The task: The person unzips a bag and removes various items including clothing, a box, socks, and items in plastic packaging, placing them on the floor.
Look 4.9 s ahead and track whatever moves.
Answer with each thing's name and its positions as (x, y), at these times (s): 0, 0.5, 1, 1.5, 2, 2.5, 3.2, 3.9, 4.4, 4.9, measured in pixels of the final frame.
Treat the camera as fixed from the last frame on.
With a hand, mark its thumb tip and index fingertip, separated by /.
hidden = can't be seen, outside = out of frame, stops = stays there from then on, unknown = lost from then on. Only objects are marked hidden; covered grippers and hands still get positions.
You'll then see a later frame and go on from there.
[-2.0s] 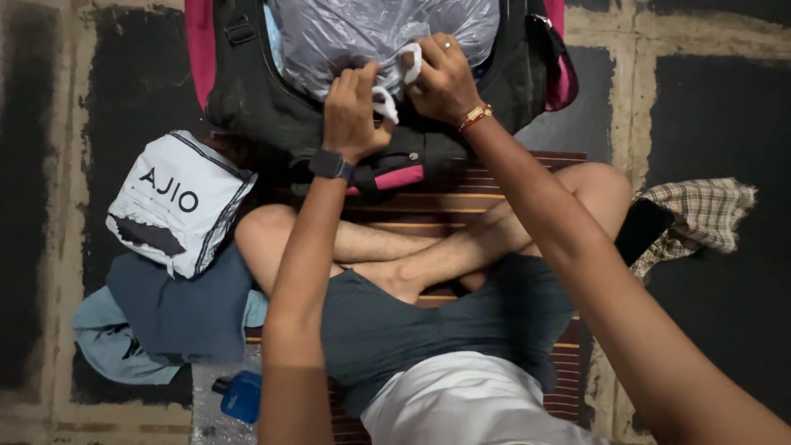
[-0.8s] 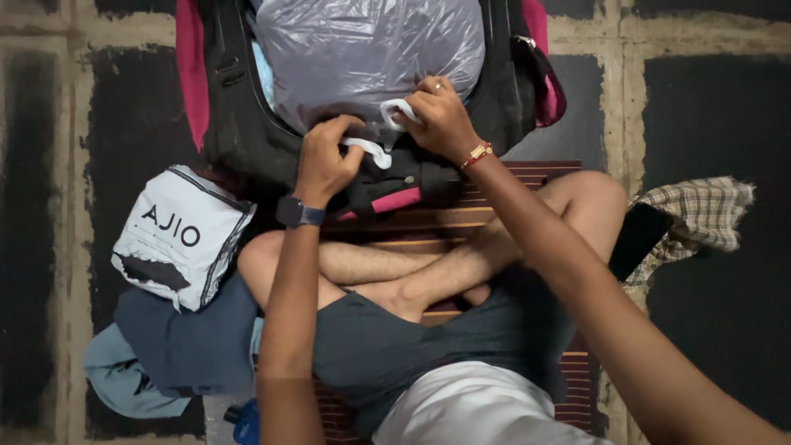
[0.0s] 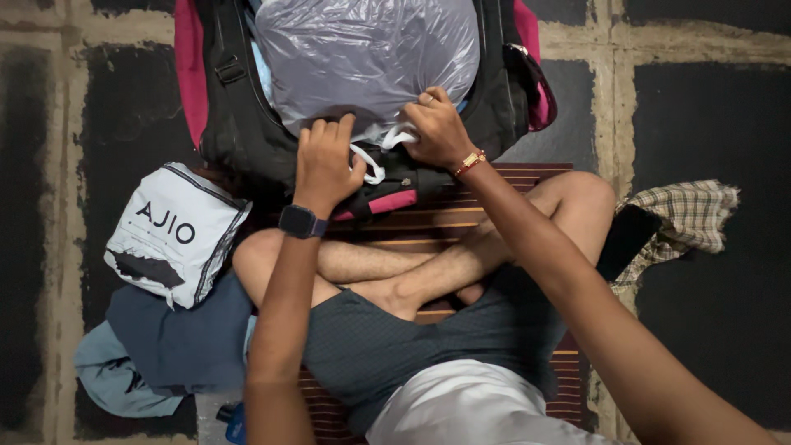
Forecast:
translucent plastic carrier bag of clothes: (368, 56) (371, 56) (363, 59) (367, 64) (369, 63) (371, 63) (361, 63) (352, 127) (341, 128) (199, 196)
left hand: (360, 154)/(353, 118) (353, 132)/(342, 112) (329, 93)/(319, 96) (361, 106)/(330, 116) (352, 113)/(328, 120) (367, 111)/(353, 106) (360, 73)/(355, 78) (335, 122)/(318, 105) (339, 125)/(288, 136) (166, 199)/(126, 201)
right hand: (405, 135)/(406, 118) (424, 97)/(429, 91) (415, 157)/(397, 127) (423, 138)/(422, 108) (424, 113)/(423, 106) (407, 105)/(403, 100) (416, 113)/(410, 101) (371, 101)/(389, 71) (358, 106)/(373, 74) (206, 172)/(206, 104)

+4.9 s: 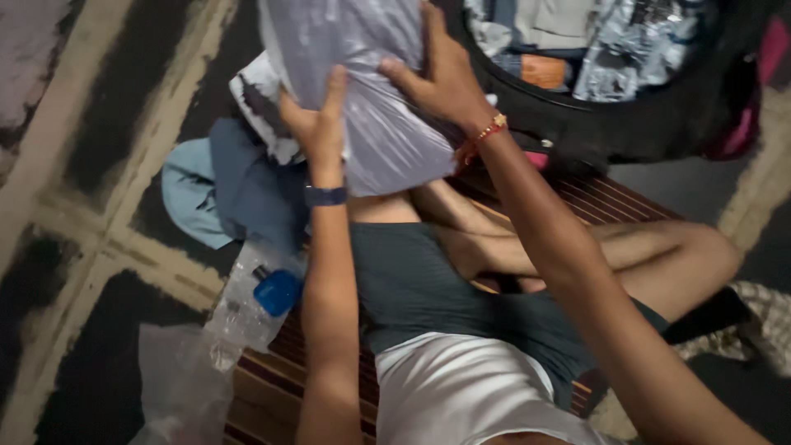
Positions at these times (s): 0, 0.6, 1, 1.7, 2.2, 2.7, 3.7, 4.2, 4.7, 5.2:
translucent plastic carrier bag of clothes: (358, 87) (282, 102) (285, 97) (275, 85) stops
large pale blue AJIO plastic mailer: (637, 49) (637, 49) (637, 49) (637, 49) (637, 49) (603, 41) (634, 36) (483, 26) (514, 53) (496, 27)
left hand: (339, 72)/(301, 57) (258, 97)/(237, 110) (273, 100)/(236, 105) (481, 31)/(485, 19) (509, 48)/(506, 33) (508, 47)/(507, 34) (565, 16)/(562, 23) outside outside (563, 44)/outside
right hand: (388, 65)/(423, 3) (296, 114)/(288, 79) (315, 110)/(311, 83) (500, 40)/(500, 28) (560, 63)/(602, 23) (614, 57)/(630, 38) (586, 76)/(598, 55) (519, 69)/(559, 19) (483, 96)/(500, 58) (610, 43)/(624, 17)

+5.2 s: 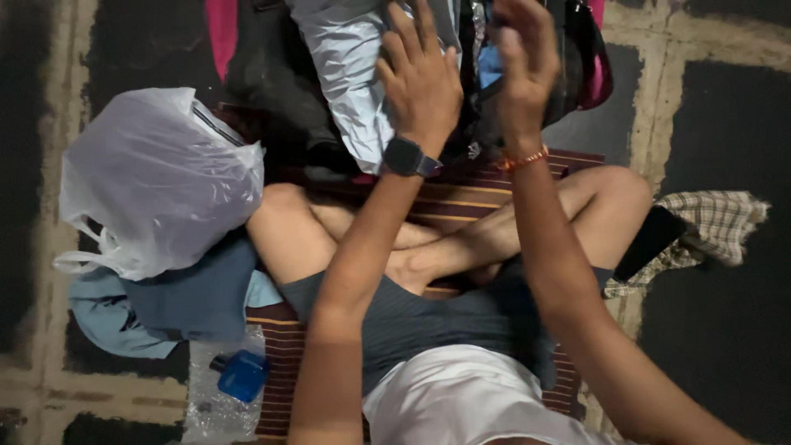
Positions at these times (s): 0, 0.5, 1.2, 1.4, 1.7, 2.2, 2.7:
large pale blue AJIO plastic mailer: (365, 68) (378, 66) (385, 83) (379, 86) (358, 95) (243, 155) (159, 195)
left hand: (447, 47)/(414, 1) (444, 108)/(429, 68) (436, 72)/(361, 15) (446, 72)/(371, 8) (452, 98)/(374, 21) (252, 128)/(139, 104) (155, 180)/(97, 174)
right hand: (492, 43)/(497, 11) (417, 8)/outside (427, 15)/(434, 2) (425, 26)/(434, 7) (416, 36)/(420, 15) (273, 87)/(276, 54) (168, 176)/(178, 120)

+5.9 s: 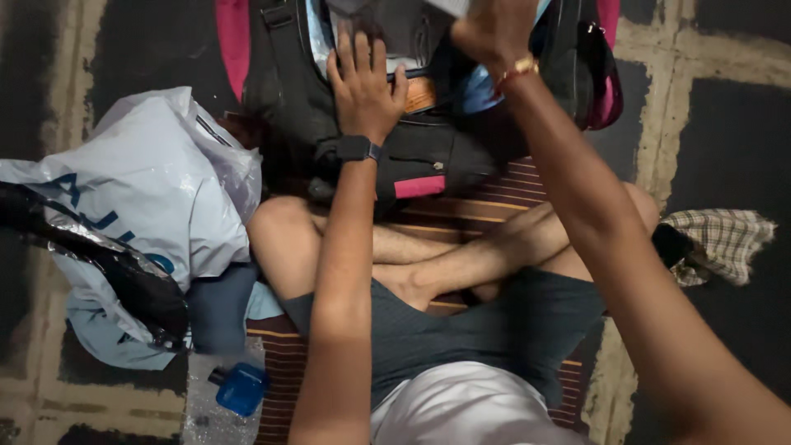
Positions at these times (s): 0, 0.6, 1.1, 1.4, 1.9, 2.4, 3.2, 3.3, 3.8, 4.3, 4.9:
Borosil cardboard box: (447, 6) (417, 101) (429, 236) (440, 261) (455, 255) (481, 259) (486, 241) (486, 240) (481, 241) (489, 247) (489, 247)
black wallet: hidden hidden hidden hidden hidden hidden (466, 82) (469, 81) (495, 63) (527, 131) (531, 204)
left hand: (400, 66)/(376, 36) (322, 130)/(329, 69) (398, 239)/(372, 199) (417, 268)/(386, 231) (491, 283)/(442, 238) (489, 265)/(463, 238) (513, 238)/(495, 216) (513, 238)/(497, 216) (508, 235)/(490, 215) (499, 217)/(483, 180) (520, 221)/(522, 178)
right hand: (476, 16)/outside (463, 122)/(482, 70) (461, 271)/(477, 214) (483, 288)/(480, 242) (458, 276)/(470, 229) (507, 271)/(494, 224) (473, 105)/(471, 51) (469, 107)/(477, 52) (483, 94)/(517, 28) (510, 175)/(527, 93) (528, 232)/(520, 177)

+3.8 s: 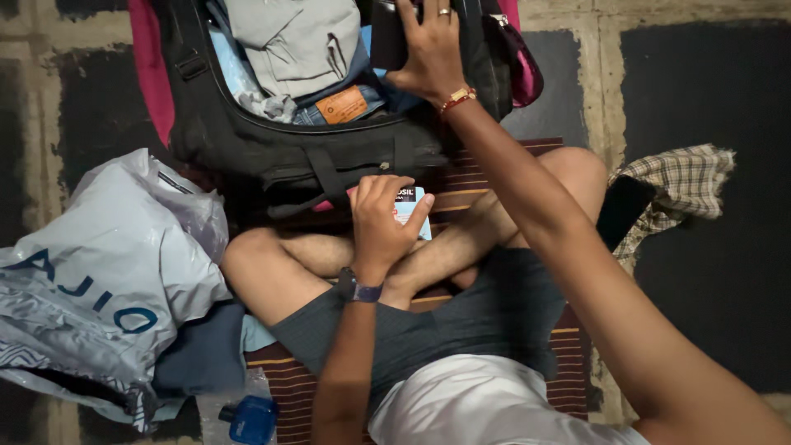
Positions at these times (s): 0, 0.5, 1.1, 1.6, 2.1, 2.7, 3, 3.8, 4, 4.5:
black wallet: (393, 37) (425, 93) (444, 163) (445, 186) (438, 176) hidden hidden hidden hidden hidden
grey and white socks: (269, 106) (269, 106) (269, 106) (269, 106) (269, 106) (269, 106) (269, 106) (291, 93) (291, 92) (303, 115)
left hand: (430, 198)/(411, 183) (413, 182)/(388, 150) (437, 182)/(425, 139) (423, 179)/(422, 150) (431, 179)/(430, 167) (415, 151)/(416, 140) (377, 72)/(360, 54) (294, 103)/(276, 88) (288, 93)/(279, 86) (270, 98)/(279, 88)
right hand: (395, 70)/outside (421, 141)/(416, 57) (450, 191)/(428, 139) (459, 197)/(451, 174) (439, 197)/(448, 191) (414, 133)/(412, 115) (405, 138)/(412, 126) (406, 135)/(411, 128) (406, 136)/(411, 128) (408, 108)/(405, 81)

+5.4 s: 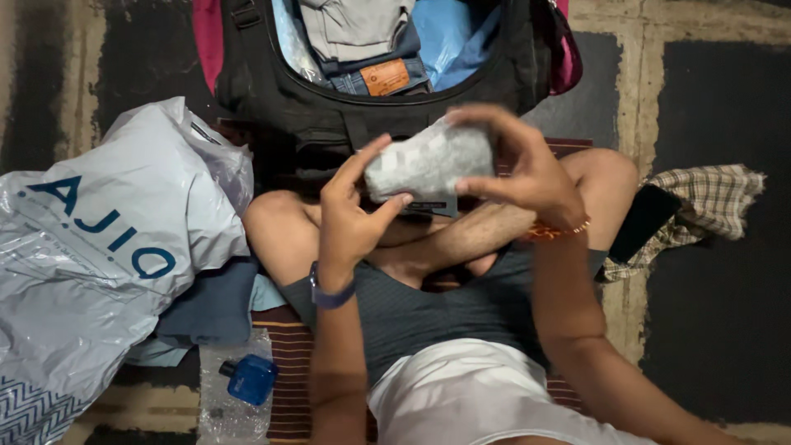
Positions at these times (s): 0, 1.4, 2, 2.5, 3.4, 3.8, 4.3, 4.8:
grey and white socks: (429, 163) (430, 199) (444, 205) (438, 206) (436, 198) stops
folded light grey button shirt: (353, 25) (353, 25) (353, 25) (353, 25) (356, 2) (403, 29) (411, 38) (392, 54)
left hand: (409, 199)/(380, 135) (365, 185)/(353, 170) (432, 181)/(422, 163) (414, 126)/(407, 122) (389, 41)/(400, 11) (429, 86)/(420, 63) (400, 46)/(353, 48) (377, 74)/(334, 51)
right hand: (459, 181)/(458, 113) (469, 174)/(468, 164) (452, 169)/(449, 164) (456, 164)/(451, 160) (457, 35)/(441, 41) (437, 55)/(447, 30) (426, 85)/(453, 19) (428, 19)/(427, 18)

